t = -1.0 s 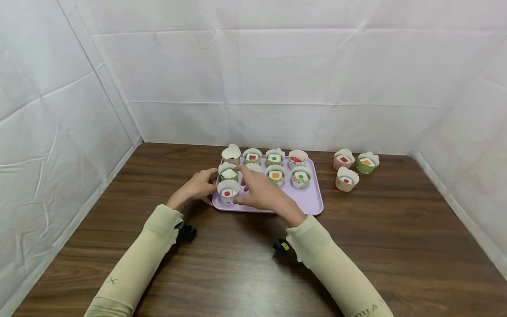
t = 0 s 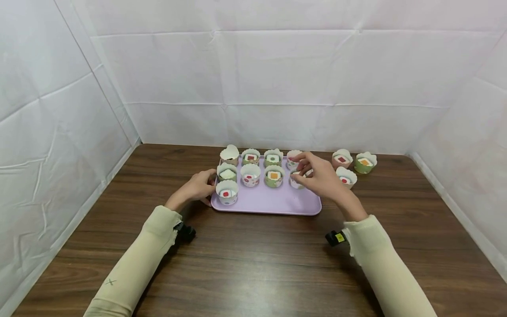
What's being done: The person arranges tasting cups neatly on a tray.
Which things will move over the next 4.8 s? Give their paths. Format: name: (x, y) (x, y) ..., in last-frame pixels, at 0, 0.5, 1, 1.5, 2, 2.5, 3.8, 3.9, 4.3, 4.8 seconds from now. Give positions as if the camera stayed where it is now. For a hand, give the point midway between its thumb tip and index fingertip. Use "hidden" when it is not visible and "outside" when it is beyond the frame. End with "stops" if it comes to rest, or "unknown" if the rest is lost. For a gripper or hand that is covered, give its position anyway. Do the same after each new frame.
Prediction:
pale pink paper cup with round red topping: (347, 178) (347, 178) (347, 178) (347, 178) (344, 178) (344, 178) (346, 177) (346, 177) (346, 173) (343, 168)
right hand: (294, 169) (326, 158) (345, 157) (341, 166) (340, 170) (339, 174) (343, 175) (343, 175) (343, 171) (340, 167)

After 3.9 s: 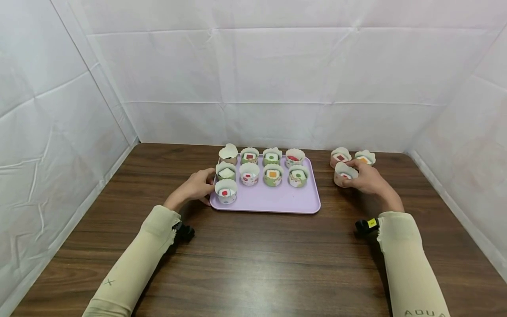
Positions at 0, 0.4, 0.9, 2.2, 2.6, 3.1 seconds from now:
pale pink paper cup with round red topping: (345, 175) (344, 171) (342, 166) (314, 167) (306, 168) (292, 170)
right hand: (342, 173) (342, 170) (339, 165) (312, 166) (304, 166) (290, 166)

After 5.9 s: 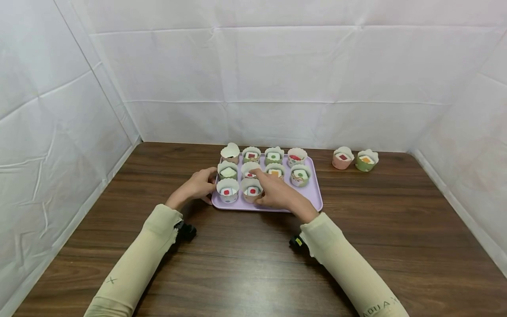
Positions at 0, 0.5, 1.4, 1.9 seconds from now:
right hand: (255, 187) (255, 188) (260, 183) (264, 173)

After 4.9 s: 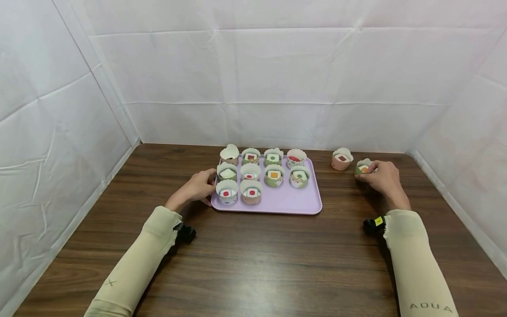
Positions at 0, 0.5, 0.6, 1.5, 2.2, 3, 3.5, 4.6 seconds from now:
green paper cup with orange square topping: (365, 169) (366, 171) (366, 171) (369, 169) (370, 164) (357, 155) (339, 156) (299, 171)
right hand: (360, 175) (362, 175) (362, 175) (370, 163) (368, 160) (354, 152) (336, 153) (296, 169)

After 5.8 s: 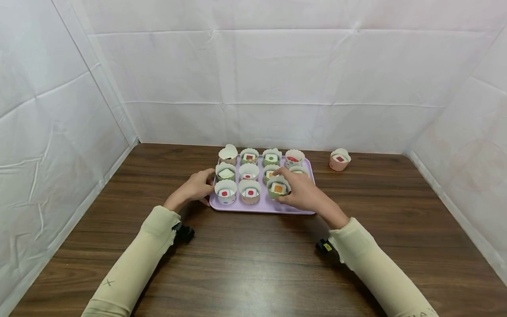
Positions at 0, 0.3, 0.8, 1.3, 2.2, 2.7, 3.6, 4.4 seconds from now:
right hand: (276, 186) (275, 184) (274, 184) (274, 185) (274, 186) (274, 186) (285, 175) (333, 152)

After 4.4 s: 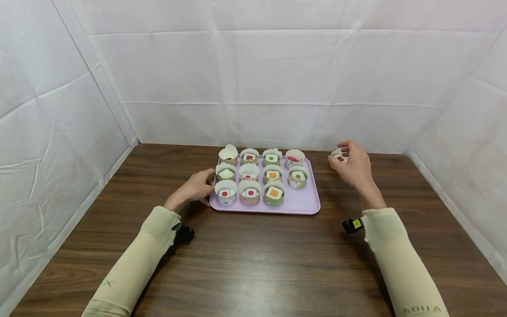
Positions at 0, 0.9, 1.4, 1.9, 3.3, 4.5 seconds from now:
pink paper cup with dark red square topping: (339, 158) (340, 159) (338, 162) (337, 164) (343, 168) (331, 163)
right hand: (333, 152) (342, 155) (342, 157) (339, 158) (342, 165) (327, 162)

